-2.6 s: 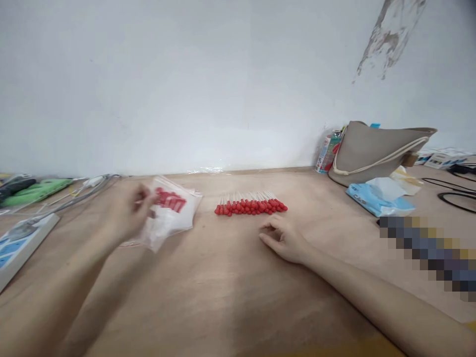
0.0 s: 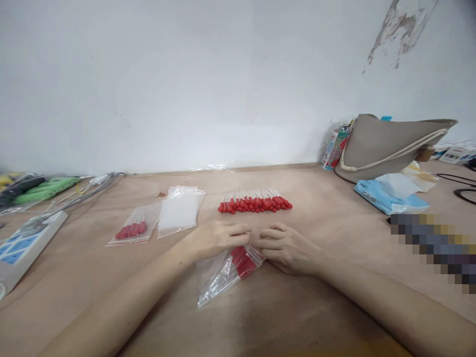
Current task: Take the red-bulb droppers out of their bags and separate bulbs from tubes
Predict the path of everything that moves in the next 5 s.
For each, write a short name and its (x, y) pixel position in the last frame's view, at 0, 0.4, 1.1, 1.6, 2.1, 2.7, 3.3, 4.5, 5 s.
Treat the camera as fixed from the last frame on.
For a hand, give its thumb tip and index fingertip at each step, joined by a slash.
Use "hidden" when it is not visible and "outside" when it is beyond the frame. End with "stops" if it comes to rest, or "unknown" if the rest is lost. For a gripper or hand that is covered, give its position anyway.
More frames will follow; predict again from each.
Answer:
clear zip bag: (229, 271) (238, 263) (227, 255) (230, 258) (233, 255) (234, 256) (235, 245) (231, 247) (231, 247)
bunch of red-bulb droppers: hidden hidden (235, 247) (239, 253) (247, 246) (249, 241) (280, 202) (213, 208) (210, 208)
left hand: (241, 239)/(246, 242) (235, 279)/(237, 241) (229, 274)/(233, 236) (228, 276)/(232, 242) (227, 271)/(231, 243) (227, 271)/(231, 243) (233, 261)/(239, 233) (223, 204)/(218, 206) (216, 205)/(212, 204)
right hand: (266, 257)/(259, 259) (254, 246)/(250, 253) (240, 256)/(238, 242) (249, 271)/(240, 259) (258, 253)/(248, 236) (252, 249)/(249, 241) (284, 205)/(281, 205) (256, 228)/(256, 224) (256, 229)/(257, 225)

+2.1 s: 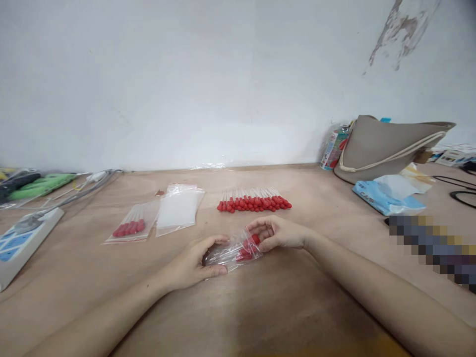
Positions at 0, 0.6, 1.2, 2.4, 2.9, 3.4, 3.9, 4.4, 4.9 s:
clear zip bag: (231, 254) (232, 255) (234, 244) (229, 246) (229, 246) (229, 246) (231, 245) (230, 246) (236, 245)
bunch of red-bulb droppers: (246, 245) (248, 240) (280, 201) (212, 206) stops
bunch of red-bulb droppers: hidden hidden (239, 244) (239, 244) (239, 244) (239, 244) (239, 244) (248, 246) (261, 222)
left hand: (226, 270)/(230, 242) (225, 270)/(229, 242) (232, 260)/(238, 232) (221, 202)/(217, 204) (215, 204)/(211, 203) (218, 202)/(211, 200) (229, 259)/(236, 238) (228, 260)/(238, 238) (229, 266)/(240, 239)
right hand: (257, 252)/(247, 235) (251, 248)/(247, 240) (284, 205)/(280, 204) (255, 227)/(255, 223) (254, 228)/(255, 225) (254, 228)/(254, 226) (249, 247)/(243, 242) (255, 251)/(250, 249) (265, 226)/(261, 219)

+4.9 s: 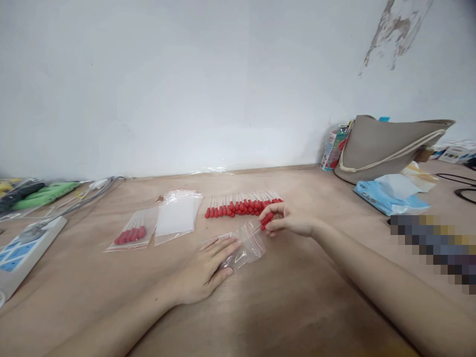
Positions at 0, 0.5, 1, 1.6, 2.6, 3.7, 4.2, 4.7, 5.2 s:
clear zip bag: (237, 250) (237, 255) (230, 260) (233, 256) (239, 258) (211, 258) (166, 230) stops
clear zip bag: (133, 230) (133, 230) (133, 230) (133, 230) (133, 230) (133, 230) (136, 232) (96, 205) (250, 272)
bunch of red-bulb droppers: (261, 226) (274, 193) (226, 221) (217, 204) hidden hidden hidden hidden hidden
left hand: (230, 271)/(241, 243) (233, 255)/(244, 246) (229, 213)/(230, 220) (228, 201)/(220, 202) (241, 253)/(246, 232) (210, 238)/(206, 241) (154, 208)/(138, 203) (112, 206)/(93, 209) (254, 274)/(258, 254)
right hand: (265, 230)/(261, 223) (278, 197)/(274, 191) (252, 240)/(239, 232) (257, 235)/(253, 235) (247, 240)/(255, 249) (252, 249)/(243, 238) (252, 250)/(247, 243) (253, 246)/(248, 239) (252, 250)/(252, 239)

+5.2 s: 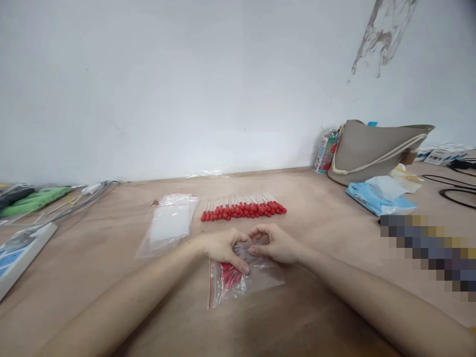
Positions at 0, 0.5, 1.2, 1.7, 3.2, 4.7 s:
clear zip bag: (244, 275) (258, 262) (260, 264) (264, 271) (256, 273) (246, 251)
left hand: (249, 277)/(253, 257) (239, 252)/(236, 239) (242, 266)/(240, 257) (246, 268)/(241, 264) (230, 254)/(230, 251) (234, 252)/(238, 251)
right hand: (248, 253)/(247, 242) (249, 260)/(247, 242) (241, 250)/(233, 254) (242, 258)/(237, 261) (248, 263)/(245, 252) (250, 254)/(256, 243)

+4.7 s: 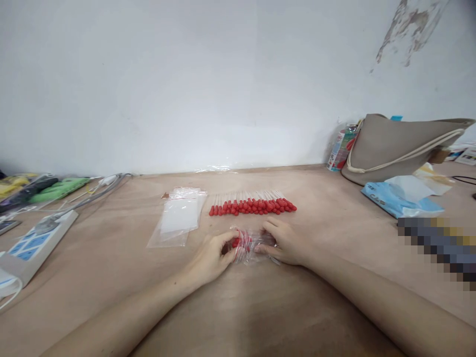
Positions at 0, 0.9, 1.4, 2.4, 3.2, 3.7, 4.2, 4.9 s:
bunch of red-bulb droppers: (239, 243) (212, 202) (215, 208) (214, 207) hidden hidden hidden hidden
bunch of red-bulb droppers: hidden (245, 238) (245, 238) (239, 245) (207, 215) (211, 200) (205, 199) (209, 206)
left hand: (241, 247)/(245, 246) (211, 206)/(217, 203) (218, 220)/(223, 216) (241, 254)/(238, 245) (204, 214)/(206, 214) (214, 203)/(217, 200) (211, 200)/(211, 199) (209, 199)/(209, 204)

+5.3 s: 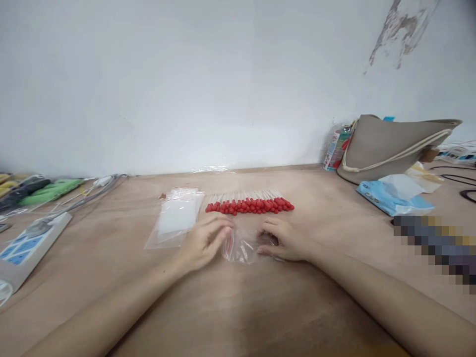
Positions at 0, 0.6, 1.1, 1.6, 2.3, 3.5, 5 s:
clear zip bag: (246, 245) (247, 257) (242, 267) (177, 215) (168, 207) (161, 218) (161, 218)
red-bulb dropper: hidden hidden hidden hidden hidden (212, 205) (237, 238)
left hand: (227, 229)/(235, 226) (222, 271)/(230, 238) (231, 257)/(231, 255) (161, 220)/(155, 212) (191, 219)/(193, 209) (215, 207)/(214, 207) (238, 240)/(235, 243)
right hand: (259, 253)/(260, 239) (273, 276)/(256, 237) (273, 269)/(258, 239) (273, 262)/(258, 240) (272, 262)/(258, 241) (272, 247)/(263, 228) (244, 239)/(249, 243)

